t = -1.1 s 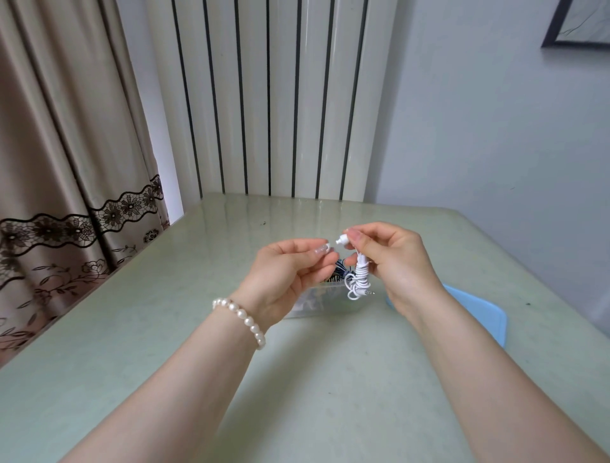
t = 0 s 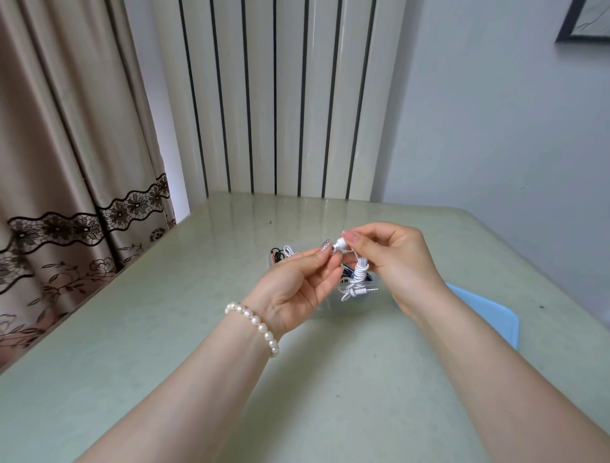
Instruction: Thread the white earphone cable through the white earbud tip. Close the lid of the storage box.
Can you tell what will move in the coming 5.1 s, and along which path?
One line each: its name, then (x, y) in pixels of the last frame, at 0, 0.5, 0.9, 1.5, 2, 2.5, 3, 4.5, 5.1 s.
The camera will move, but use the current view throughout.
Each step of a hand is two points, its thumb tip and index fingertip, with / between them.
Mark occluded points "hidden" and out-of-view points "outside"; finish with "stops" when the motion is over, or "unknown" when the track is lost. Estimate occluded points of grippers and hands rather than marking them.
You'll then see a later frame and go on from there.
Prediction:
white coiled earphones: (357, 274) (358, 279) (357, 280) (367, 276) (368, 283) (354, 283) (378, 271) (358, 266) (358, 266)
small white earbud tip: (332, 248) (337, 253) (338, 254) (346, 253) (349, 251) (340, 254) (356, 246) hidden hidden
blue lid with yellow valve: (479, 316) (479, 316) (479, 316) (479, 316) (479, 316) (479, 316) (479, 316) (479, 316) (455, 304)
left hand: (335, 251)/(342, 252) (338, 256)/(347, 254) (338, 256)/(345, 256) (347, 259)/(358, 256) (345, 258)/(352, 255) (336, 258)/(343, 255) (317, 245)/(327, 251) (334, 271)/(328, 249) (315, 241)/(302, 220)
right hand: (343, 233)/(341, 236) (345, 240)/(347, 244) (347, 242)/(348, 247) (357, 241)/(355, 246) (358, 241)/(354, 243) (354, 253)/(340, 249) (371, 250)/(366, 232) (394, 265)/(391, 255) (447, 366)/(452, 352)

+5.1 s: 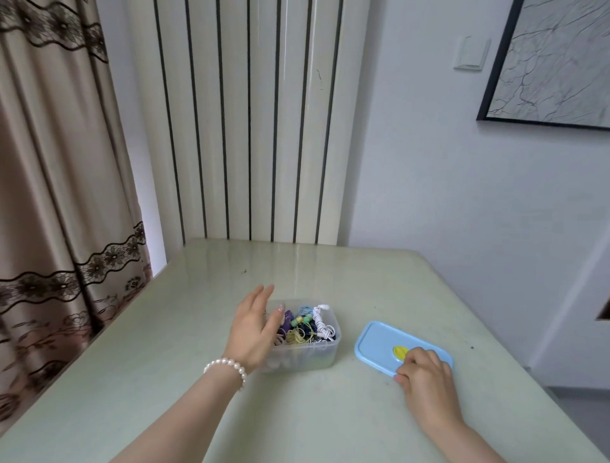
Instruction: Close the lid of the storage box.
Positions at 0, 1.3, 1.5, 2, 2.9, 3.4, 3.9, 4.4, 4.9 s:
blue lid with yellow valve: (402, 351) (313, 316) (301, 305) (300, 321) (301, 325) (299, 327) (298, 327) (300, 328) (304, 332)
left hand: (283, 306)/(273, 283) (276, 314)/(279, 306) (256, 306)/(251, 317) (251, 332)/(253, 344) (256, 330)/(256, 302) (252, 310)/(262, 317) (275, 304)/(269, 301) (309, 354)/(298, 301) (309, 354)/(302, 309)
right hand: (398, 407)/(400, 394) (345, 319)/(356, 306) (338, 301)/(341, 286) (342, 312)/(343, 295) (344, 318)/(343, 303) (347, 320)/(343, 304) (306, 315)/(308, 295) (298, 321)/(306, 297) (317, 320)/(325, 307)

